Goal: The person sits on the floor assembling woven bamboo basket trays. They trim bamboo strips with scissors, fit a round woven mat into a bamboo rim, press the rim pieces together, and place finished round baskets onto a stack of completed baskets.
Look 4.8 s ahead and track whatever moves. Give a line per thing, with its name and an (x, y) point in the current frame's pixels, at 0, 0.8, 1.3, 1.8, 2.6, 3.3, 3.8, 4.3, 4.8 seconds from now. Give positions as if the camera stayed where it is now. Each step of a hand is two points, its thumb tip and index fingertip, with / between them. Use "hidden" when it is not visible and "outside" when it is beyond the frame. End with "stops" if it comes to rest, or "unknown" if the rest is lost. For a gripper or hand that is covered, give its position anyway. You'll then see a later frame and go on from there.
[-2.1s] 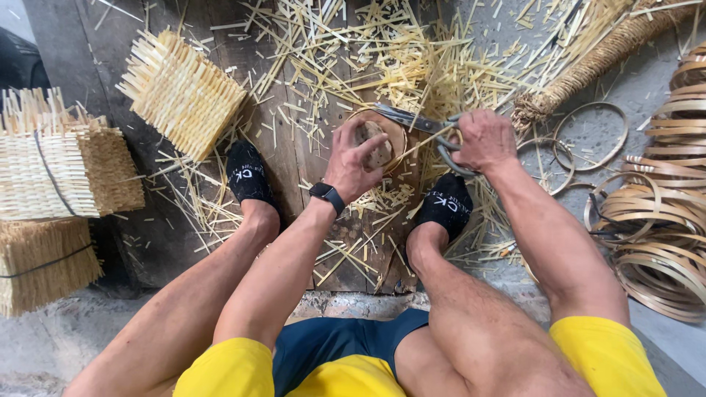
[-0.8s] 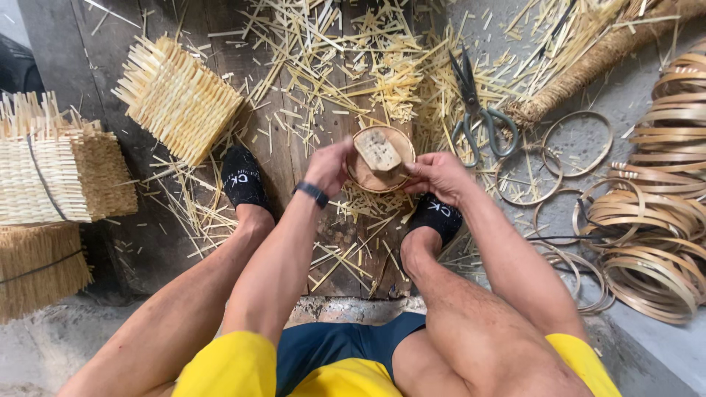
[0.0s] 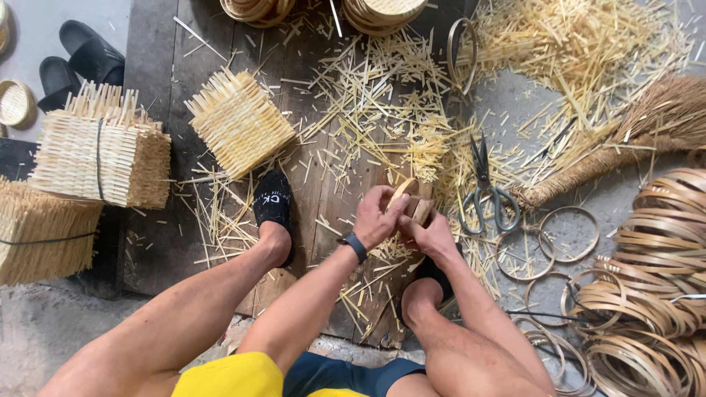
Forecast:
round wooden mold with handle: (417, 210) (427, 210) (417, 209) (391, 191) (392, 193) hidden hidden hidden hidden
round woven bamboo tray: (400, 196) (361, 185) hidden hidden hidden hidden hidden hidden hidden
woven bamboo mat: (239, 121) (239, 121) (239, 121) (239, 121) (321, 120) (395, 194) stops
thin bamboo rim ring: (525, 254) (525, 254) (525, 254) (525, 254) (525, 254) (525, 254) (535, 272) (559, 259) (476, 385)
left hand: (403, 200)/(396, 191) (368, 143)/(361, 156) (390, 161)/(386, 188) (348, 176)/(344, 157) (319, 151)/(321, 156) (361, 193)/(355, 186) (344, 192)/(325, 179) (390, 176)/(384, 165) (417, 186)/(410, 245)
right hand: (402, 217)/(406, 219) (442, 216)/(425, 219) (429, 220)/(415, 217) (410, 207)/(409, 207) (444, 197)/(430, 196) (416, 205)/(422, 201) (526, 240)/(539, 239) (548, 227)/(546, 225) (421, 245)/(436, 243)

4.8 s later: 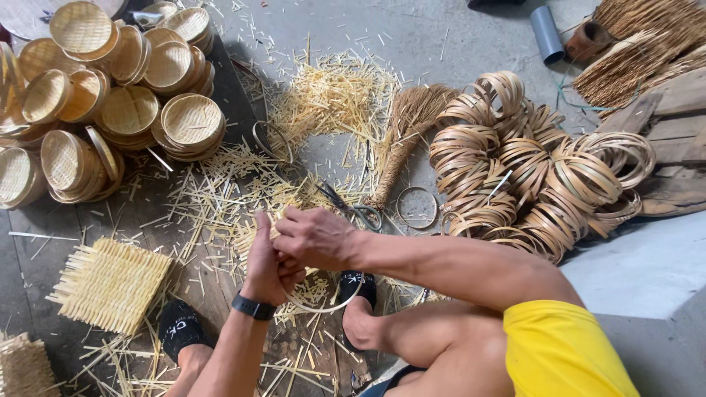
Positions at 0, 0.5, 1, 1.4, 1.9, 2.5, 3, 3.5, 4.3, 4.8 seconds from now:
thin bamboo rim ring: (321, 280) (245, 238) (256, 246) (254, 240) (271, 246) (271, 249) (271, 250) (272, 250) (271, 243) (274, 243)
left hand: (255, 213)/(274, 253) (187, 220)/(207, 221) (229, 216)/(226, 238) (225, 226)/(232, 231) (247, 257)/(250, 246) (250, 258)/(248, 253) (254, 259)/(248, 255) (254, 260)/(249, 255) (269, 224)/(270, 226) (269, 225)/(268, 228)
right hand: (283, 248)/(291, 241) (281, 180)/(271, 202) (276, 198)/(297, 214) (291, 220)/(288, 217) (300, 233)/(301, 229) (300, 237)/(301, 232) (301, 237)/(302, 233) (303, 238)/(304, 231) (295, 267)/(295, 279) (293, 231)/(304, 235)

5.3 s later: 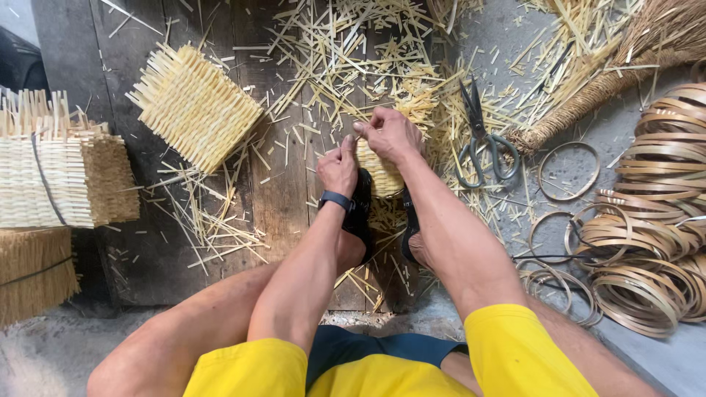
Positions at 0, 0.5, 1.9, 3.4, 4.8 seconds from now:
large metal scissors: (480, 136) (480, 136) (454, 193) (447, 180) (434, 158)
woven bamboo mat: (378, 168) (392, 156) (395, 139) (394, 154) (394, 165)
thin bamboo rim ring: (376, 164) (390, 150) (388, 159) (388, 163) (389, 171)
left hand: (351, 131)/(353, 159) (378, 141)/(369, 118) (381, 178)/(389, 140) (395, 189)/(391, 149) (385, 196)/(403, 170)
right hand: (355, 126)/(372, 132) (536, 122)/(544, 116) (431, 198)/(430, 213) (445, 197)/(471, 185) (460, 171)/(468, 161)

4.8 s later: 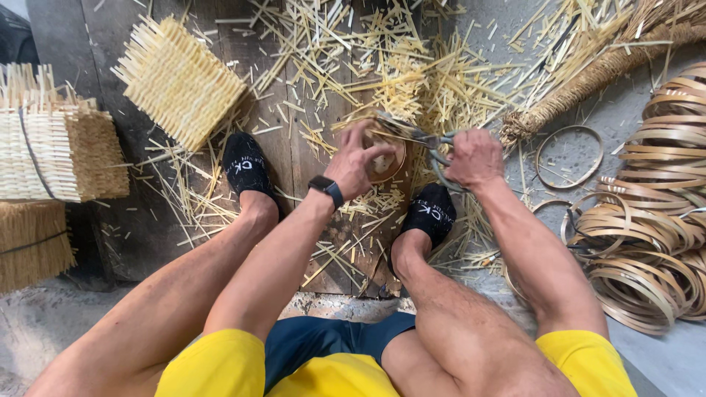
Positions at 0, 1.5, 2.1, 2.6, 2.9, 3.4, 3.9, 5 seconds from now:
large metal scissors: (428, 140) (428, 142) (427, 141) (429, 148) (433, 142) (438, 151) (437, 145) (478, 131)
round wooden mold with handle: (377, 152) (376, 150) (371, 148) (373, 149) (375, 149) (376, 150) (378, 151) (373, 168)
woven bamboo mat: (377, 143) (376, 145) (373, 146) (374, 146) (375, 147) hidden hidden (375, 169)
thin bamboo rim ring: (376, 151) (376, 149) (372, 148) (373, 149) (375, 149) (377, 151) (378, 152) (375, 169)
left hand: (372, 177)/(390, 151) (373, 173)/(385, 140) (375, 175)/(392, 146) (387, 174)/(394, 143) (381, 175)/(398, 152) (376, 172)/(371, 121) (388, 171)/(357, 128) (356, 139)/(355, 138)
right hand: (454, 154)/(462, 144) (441, 160)/(461, 146) (450, 151)/(459, 145) (439, 166)/(458, 156) (442, 161)/(463, 145) (460, 162)/(468, 162) (449, 154)/(466, 154) (401, 163)/(399, 166)

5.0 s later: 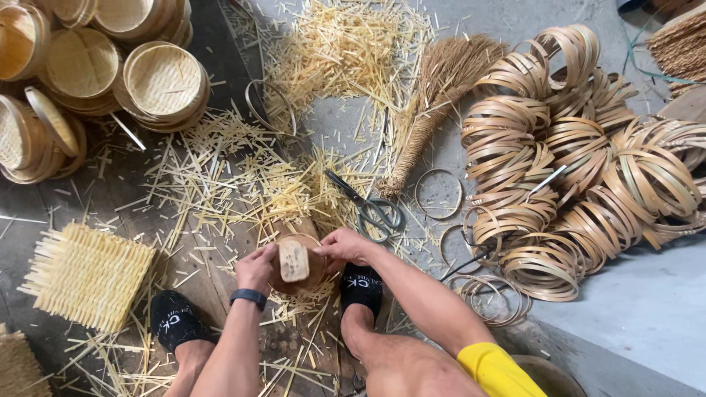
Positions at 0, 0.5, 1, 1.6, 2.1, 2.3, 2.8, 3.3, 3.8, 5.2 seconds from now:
round wooden mold with handle: (296, 262) (291, 263) (292, 264) (300, 258) (295, 259) (294, 264) (309, 265) (290, 261) (266, 254) (268, 270)
woven bamboo mat: (298, 262) (293, 262) (293, 264) (292, 256) (286, 256) (280, 256) (235, 234) hidden hidden hidden
thin bamboo rim ring: (298, 262) (293, 262) (293, 264) (292, 256) (286, 256) (280, 256) (235, 234) hidden hidden hidden
woven bamboo mat: (90, 276) (90, 276) (90, 276) (90, 276) (90, 276) (90, 276) (90, 276) (90, 276) (90, 276) (224, 235)
left hand: (272, 245)/(273, 245) (276, 274)/(283, 271) (271, 271)/(279, 271) (279, 241)/(276, 235) (270, 237)/(275, 244) (263, 236)/(275, 245) (212, 217)/(210, 215) (270, 227)/(269, 241) (188, 248)/(162, 228) (251, 263)/(252, 262)
right hand: (313, 248)/(314, 251) (314, 252)/(317, 254) (312, 256)/(318, 258) (292, 258)/(313, 251) (293, 257)/(306, 251) (302, 259)/(309, 254) (324, 253)/(321, 251) (311, 246)/(305, 248) (297, 245)/(292, 235) (310, 226)/(300, 232)

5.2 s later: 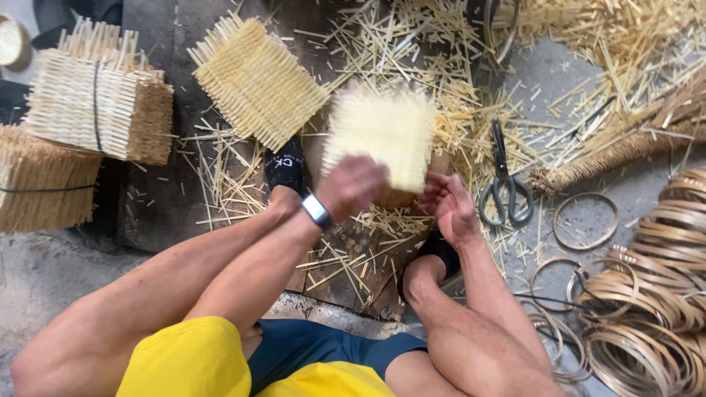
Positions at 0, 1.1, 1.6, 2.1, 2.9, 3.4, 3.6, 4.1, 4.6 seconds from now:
woven bamboo mat: (381, 138) (397, 192) stops
thin bamboo rim ring: (585, 222) (585, 232) (444, 214) (448, 277) (410, 195) (408, 217) (407, 185) (396, 182) (393, 181)
left hand: (383, 179)/(385, 180) (341, 165)/(315, 142) (446, 154)/(453, 168) (435, 196)/(429, 212) (358, 122)/(375, 149) (392, 148)/(367, 168) (382, 128)/(378, 147) (367, 165)/(366, 160) (365, 165)/(361, 157)
right hand: (447, 180)/(431, 179) (551, 244)/(567, 239) (485, 252)/(485, 249) (447, 219)/(446, 215) (474, 172)/(452, 161) (444, 173)/(434, 196) (452, 176)/(440, 177) (427, 183)/(433, 174) (426, 181)/(431, 175)

